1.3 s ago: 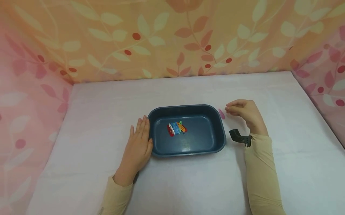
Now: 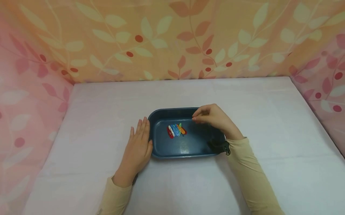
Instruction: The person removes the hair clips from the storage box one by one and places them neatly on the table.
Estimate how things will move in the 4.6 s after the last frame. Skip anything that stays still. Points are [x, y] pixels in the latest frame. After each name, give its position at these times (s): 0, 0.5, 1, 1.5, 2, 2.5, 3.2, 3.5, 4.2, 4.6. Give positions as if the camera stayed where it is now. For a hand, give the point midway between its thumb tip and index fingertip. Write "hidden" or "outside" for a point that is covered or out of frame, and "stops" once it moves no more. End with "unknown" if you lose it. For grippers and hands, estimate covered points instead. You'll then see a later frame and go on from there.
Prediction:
orange hair clip: [182, 130] [182, 130] [182, 130] [181, 130] [181, 129] [182, 128] [182, 125] [182, 121] [190, 115] [195, 113]
right hand: [193, 119] [187, 120] [183, 127] [182, 129] [183, 130] [183, 129] [182, 126] [182, 123] [191, 117] [196, 114]

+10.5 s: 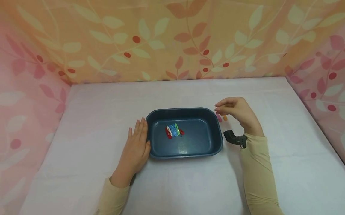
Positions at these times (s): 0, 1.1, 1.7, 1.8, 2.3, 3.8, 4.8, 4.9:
right hand: [216, 107] [197, 116] [187, 120] [186, 121] [180, 124] [181, 131] [183, 128] [183, 126]

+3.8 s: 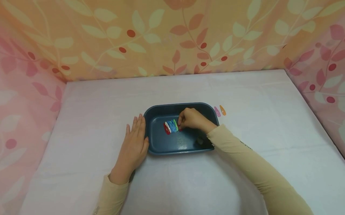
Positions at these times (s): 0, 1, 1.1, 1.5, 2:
dark red hair clip: [180, 127] [179, 123] [179, 122] [181, 112] [203, 106]
right hand: [179, 127] [181, 124] [181, 122] [183, 114] [204, 107]

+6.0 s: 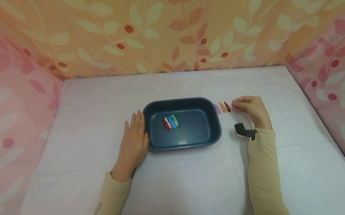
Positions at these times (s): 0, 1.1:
right hand: [232, 103] [219, 101]

